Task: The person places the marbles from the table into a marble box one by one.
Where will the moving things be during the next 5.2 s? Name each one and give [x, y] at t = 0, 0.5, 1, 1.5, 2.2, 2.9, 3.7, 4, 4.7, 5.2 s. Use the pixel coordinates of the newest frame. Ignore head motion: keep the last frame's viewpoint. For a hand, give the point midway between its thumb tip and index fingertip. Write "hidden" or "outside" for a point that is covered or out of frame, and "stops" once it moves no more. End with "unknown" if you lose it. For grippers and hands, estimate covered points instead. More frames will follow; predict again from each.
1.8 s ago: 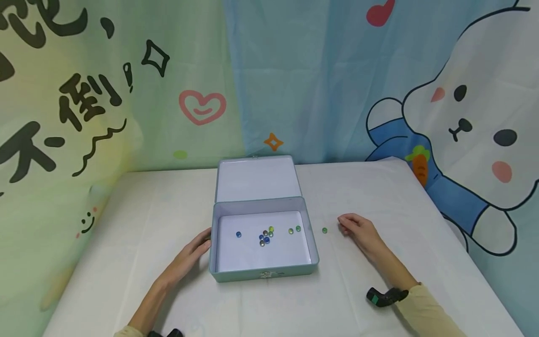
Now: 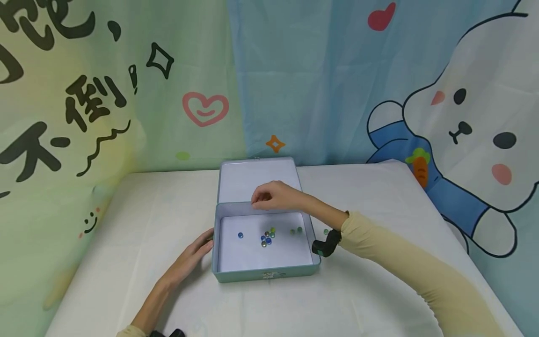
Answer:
right hand: [261, 206] [246, 225] [248, 229] [248, 230] [256, 217] [319, 204] [330, 230] stops

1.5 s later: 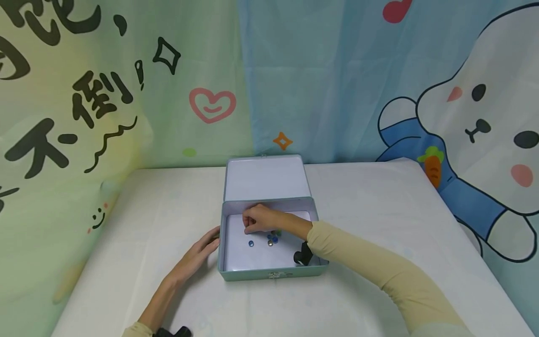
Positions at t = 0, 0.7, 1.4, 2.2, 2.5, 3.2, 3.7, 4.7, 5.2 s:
green glass marble: [334, 231] [334, 231] [334, 231] [333, 230] [332, 231] [331, 231] [330, 230] [309, 198] [256, 208]
right hand: [254, 228] [263, 217] [327, 203] [338, 230] [337, 229] [337, 229] [337, 229] [314, 200] [264, 211]

